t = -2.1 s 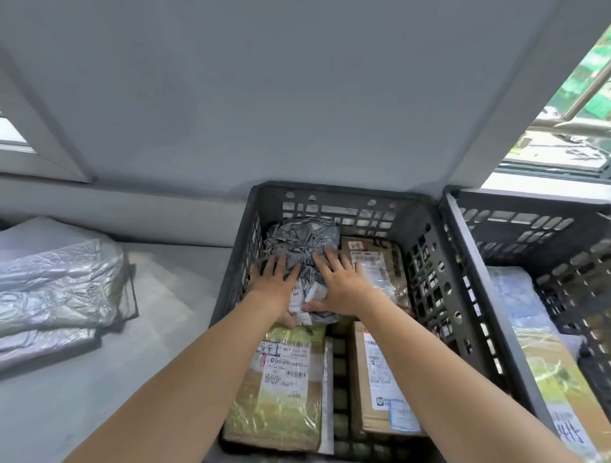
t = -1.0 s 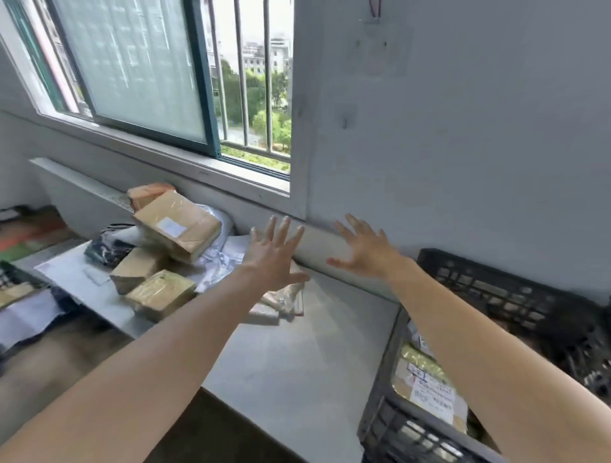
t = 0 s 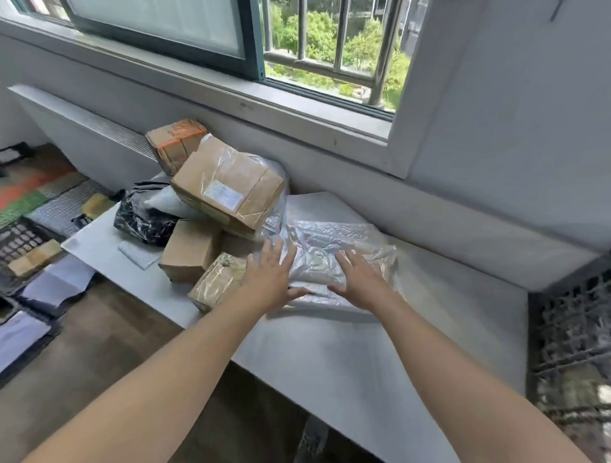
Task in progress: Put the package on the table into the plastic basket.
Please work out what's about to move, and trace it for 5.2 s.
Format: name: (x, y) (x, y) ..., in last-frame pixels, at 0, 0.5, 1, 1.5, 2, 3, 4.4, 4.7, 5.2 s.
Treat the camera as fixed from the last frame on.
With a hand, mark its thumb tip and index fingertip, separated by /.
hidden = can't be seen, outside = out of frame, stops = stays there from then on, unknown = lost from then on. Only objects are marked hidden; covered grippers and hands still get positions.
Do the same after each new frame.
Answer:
long white padded mailer: (334, 252) (341, 260) (347, 245) (349, 223) (344, 227) (339, 173) (327, 193) (325, 201) (319, 254)
left hand: (307, 286)/(293, 240) (301, 281)/(292, 245) (299, 244)/(288, 207) (313, 206)/(314, 203) (319, 201)/(316, 191) (315, 178)/(288, 143) (300, 198)/(297, 174) (301, 206)/(293, 180) (265, 293)/(240, 251)
right hand: (328, 284)/(337, 250) (323, 289)/(324, 265) (348, 237)/(349, 240) (366, 195)/(359, 196) (357, 193)/(361, 189) (367, 185)/(370, 180) (346, 193)/(356, 184) (348, 198)/(353, 189) (336, 247)/(341, 241)

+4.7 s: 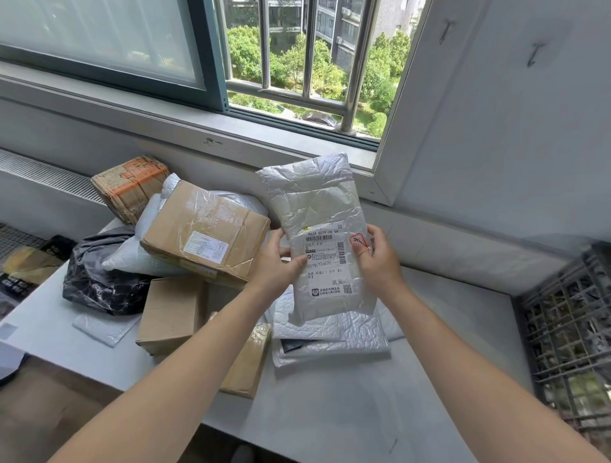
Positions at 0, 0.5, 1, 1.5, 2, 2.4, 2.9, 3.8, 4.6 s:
long white padded mailer: (319, 239) (314, 292) (329, 279) (356, 284) (370, 279) (373, 253) (367, 223) (416, 201) outside
small yellow-taped cardboard box: (246, 361) (229, 363) (250, 326) (269, 287) (294, 299) (317, 309) stops
left hand: (307, 256)/(292, 227) (272, 353)/(234, 307) (286, 328)/(251, 287) (308, 290)/(273, 245) (335, 306)/(303, 262) (339, 256)/(317, 233) (347, 250)/(327, 209) (395, 233)/(377, 170) outside
right hand: (354, 240)/(357, 230) (340, 288)/(343, 280) (358, 276)/(360, 269) (384, 281)/(386, 277) (401, 277)/(400, 273) (409, 255)/(410, 253) (389, 245)/(426, 206) (425, 245)/(506, 184) outside

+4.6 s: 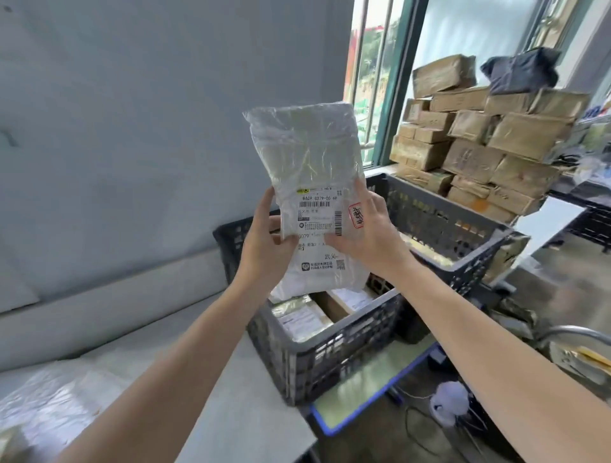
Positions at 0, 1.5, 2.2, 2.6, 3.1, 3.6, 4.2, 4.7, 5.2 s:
long white padded mailer: (311, 200) (429, 197) (418, 209) (406, 216) (403, 228) (402, 229) (397, 229) stops
left hand: (296, 233)/(272, 183) (414, 226)/(400, 224) (405, 231)/(385, 225) (403, 236)/(392, 241) (377, 237)/(372, 242) (384, 249)/(366, 231) (386, 221)/(367, 206) (355, 217)/(327, 195) (232, 343)/(169, 321)
right hand: (325, 236)/(357, 172) (410, 223)/(407, 218) (395, 234)/(384, 228) (397, 256)/(385, 242) (385, 250)/(372, 233) (407, 261)/(377, 238) (400, 227)/(378, 202) (363, 223)/(346, 191) (243, 346)/(207, 296)

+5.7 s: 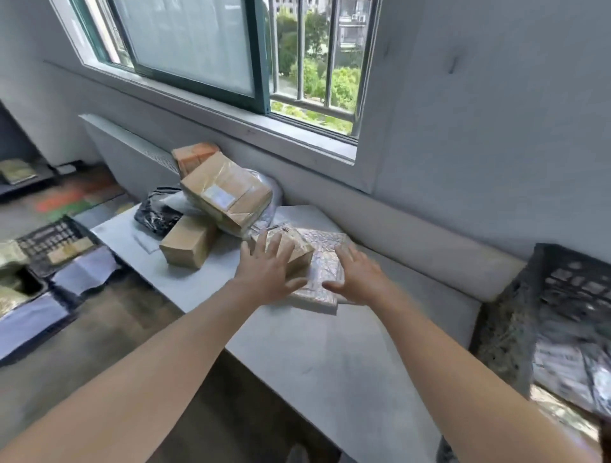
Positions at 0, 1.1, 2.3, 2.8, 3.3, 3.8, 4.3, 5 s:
small white envelope with blue sticker: (320, 263) (310, 263) (303, 231) (304, 196) (292, 164) (301, 158) (320, 157) (510, 226)
left hand: (305, 276)/(291, 237) (279, 264)/(286, 235) (302, 192)/(301, 193) (292, 177)/(294, 173) (282, 157)/(286, 147) (291, 160)/(296, 147) (306, 161)/(311, 147) (472, 215)/(484, 149)
right hand: (323, 282)/(337, 243) (315, 272)/(317, 275) (330, 191)/(337, 203) (334, 176)/(341, 176) (317, 163)/(346, 131) (332, 159)/(361, 123) (362, 156)/(394, 124) (584, 229)/outside

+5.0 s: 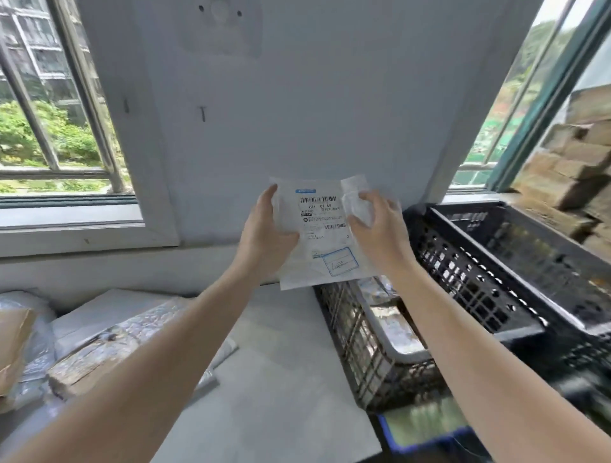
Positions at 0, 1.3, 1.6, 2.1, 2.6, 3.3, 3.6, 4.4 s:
small yellow-taped cardboard box: (91, 368) (91, 368) (91, 368) (91, 368) (91, 368) (91, 368) (91, 368) (105, 367)
small white envelope with blue sticker: (323, 232) (405, 268) stops
large square white bubble mailer: (162, 323) (162, 323) (162, 323) (162, 323) (162, 323) (162, 323) (162, 323) (162, 352)
left hand: (294, 234)/(274, 184) (400, 273)/(384, 250) (395, 274)/(381, 259) (396, 263)/(380, 250) (399, 270)/(381, 251) (343, 256)/(320, 225) (243, 317)/(210, 277) (147, 376)/(118, 346)
right hand: (350, 214)/(359, 193) (402, 270)/(396, 260) (399, 269)/(395, 257) (395, 262)/(391, 249) (396, 280)/(389, 264) (367, 246)/(363, 217) (270, 311)/(267, 265) (179, 371)/(189, 345)

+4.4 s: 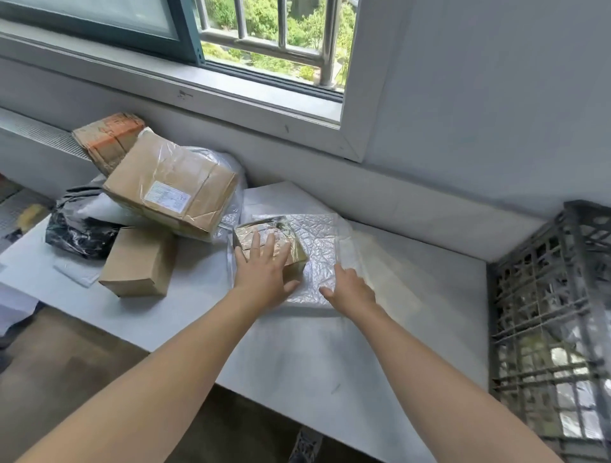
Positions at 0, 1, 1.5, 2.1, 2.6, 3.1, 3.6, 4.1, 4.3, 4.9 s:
small yellow-taped cardboard box: (270, 248) (259, 243) (259, 251) stops
large square white bubble mailer: (310, 258) (318, 225) (321, 209) (339, 253) (308, 226) (338, 147) (333, 149) (330, 128) (331, 115) (341, 102)
left hand: (298, 278)/(285, 238) (248, 268)/(273, 245) (293, 262)/(303, 236) (292, 185)/(290, 179) (279, 158)/(280, 159) (297, 145)/(249, 88) (268, 139)/(256, 107) (258, 124)/(226, 72) (244, 113)/(209, 53) (250, 103)/(213, 37)
right hand: (322, 287)/(337, 268) (339, 219)/(342, 216) (312, 194)/(328, 185) (378, 159)/(395, 172) (381, 169)/(424, 129) (402, 129)/(412, 133) (426, 139)/(445, 125) (401, 119)/(456, 75) (407, 98)/(479, 31) (420, 89)/outside

